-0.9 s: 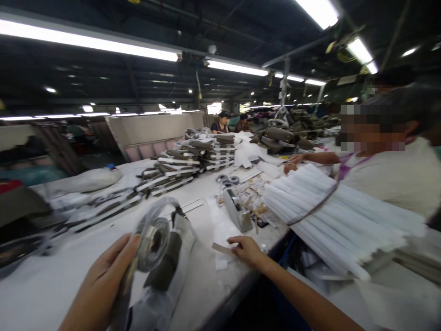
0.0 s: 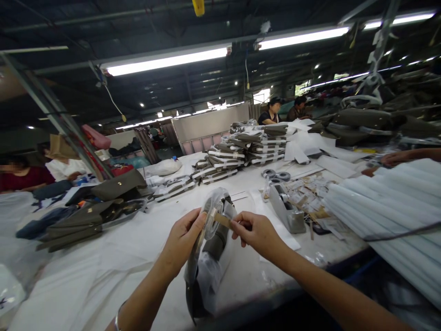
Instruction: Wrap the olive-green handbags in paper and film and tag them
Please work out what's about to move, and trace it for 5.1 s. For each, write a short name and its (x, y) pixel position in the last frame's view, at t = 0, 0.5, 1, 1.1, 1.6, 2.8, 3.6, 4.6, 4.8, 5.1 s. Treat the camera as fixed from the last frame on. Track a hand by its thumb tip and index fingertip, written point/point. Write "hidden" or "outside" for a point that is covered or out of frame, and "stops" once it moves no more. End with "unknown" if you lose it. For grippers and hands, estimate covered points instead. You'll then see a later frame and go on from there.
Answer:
olive-green handbag with film-wrapped strap: (209, 256) (207, 256) (206, 255) (205, 255) (203, 257) (224, 237) (215, 251) (211, 245) (208, 246) (207, 248)
small paper strip: (223, 221) (223, 218) (206, 204) (205, 204) (219, 216) (217, 220) (217, 218) (209, 215) (206, 214) (213, 215)
piece of clear tape: hidden hidden hidden hidden hidden hidden hidden (300, 224) (292, 225) (234, 230)
left hand: (208, 213)/(214, 217) (210, 219)/(216, 218) (213, 216)/(190, 195) (213, 214)/(193, 195) (214, 219)/(215, 212) (212, 228)/(216, 208) (219, 220)/(211, 209) (211, 216)/(201, 203) (208, 213)/(200, 202) (211, 217)/(204, 204)
right hand: (231, 224)/(233, 231) (223, 209)/(217, 215) (217, 210)/(213, 214) (217, 209)/(213, 214) (227, 218)/(220, 213) (219, 215)/(222, 223) (225, 221)/(225, 222) (300, 222)/(303, 226) (292, 224)/(294, 226) (239, 224)/(239, 231)

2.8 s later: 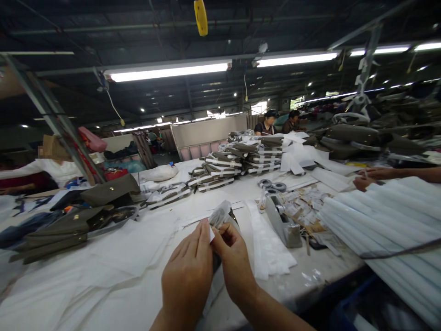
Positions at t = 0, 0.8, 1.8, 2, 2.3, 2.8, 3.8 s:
olive-green handbag with film-wrapped strap: (217, 253) (208, 269) (204, 261) (200, 262) (199, 264) (197, 270) (201, 268)
small paper strip: (211, 234) (211, 231) (203, 228) (200, 226) (207, 227) (206, 228) (210, 232)
piece of clear tape: hidden hidden (296, 237) (288, 239) (228, 245) (212, 230) (212, 232)
left hand: (206, 243)/(210, 220) (212, 234)/(205, 220) (204, 229)/(195, 214) (202, 226)/(194, 213) (205, 229)/(198, 215) (207, 234)/(200, 218) (209, 242)/(206, 227)
right hand: (213, 228)/(216, 236) (219, 235)/(220, 235) (296, 236)/(298, 240) (288, 238)/(289, 240) (234, 239)/(234, 246) (213, 234)/(212, 239) (211, 235)/(213, 218)

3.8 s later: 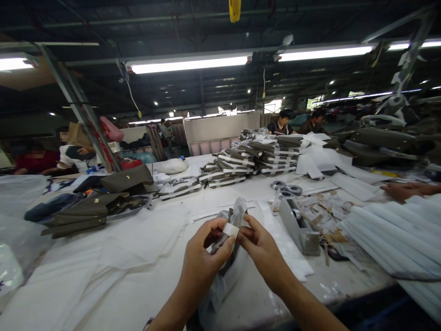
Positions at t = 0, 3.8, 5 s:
olive-green handbag with film-wrapped strap: (222, 267) (232, 227) (226, 255)
small paper strip: (231, 230) (221, 218) (222, 218)
left hand: (231, 240)/(227, 225) (239, 234)/(240, 228) (270, 243)/(275, 244)
right hand: (233, 233)/(234, 216) (310, 166)/(310, 172) (277, 266)/(271, 247)

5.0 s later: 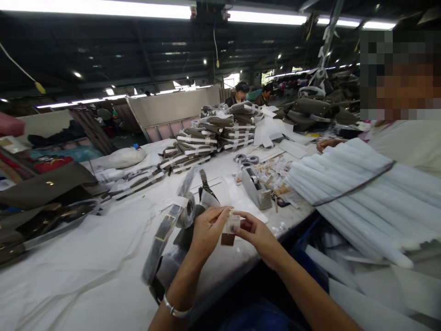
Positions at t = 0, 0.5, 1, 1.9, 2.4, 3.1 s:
brown hang tag with string: (229, 232) (246, 218) (247, 216) (239, 232) (240, 235) (225, 264)
left hand: (229, 211)/(234, 211) (232, 211)/(235, 222) (226, 206)/(230, 212) (229, 207)/(229, 222) (220, 204)/(220, 221) (185, 235)/(196, 249)
right hand: (235, 229)/(232, 214) (260, 212)/(255, 210) (268, 217)/(259, 213) (265, 221)/(254, 203) (248, 237)/(240, 230) (218, 245)/(214, 254)

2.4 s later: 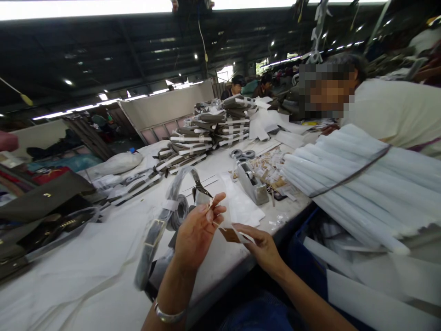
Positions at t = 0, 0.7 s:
brown hang tag with string: (231, 234) (213, 266)
left hand: (207, 205)/(207, 222) (168, 241)/(181, 254)
right hand: (241, 235)/(233, 228) (208, 247)/(205, 255)

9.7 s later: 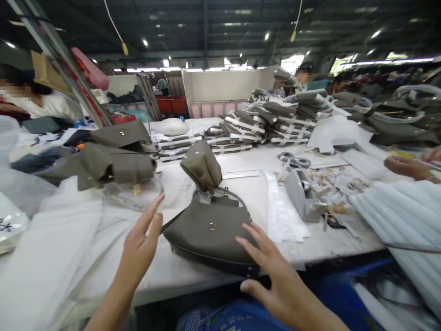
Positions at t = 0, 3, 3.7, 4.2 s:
left hand: (161, 219)/(162, 201) (92, 292)/(86, 277) (102, 295)/(87, 273) (132, 274)/(127, 251)
right hand: (246, 272)/(239, 237) (244, 259)/(246, 227) (257, 257)/(257, 241) (265, 250)/(272, 225)

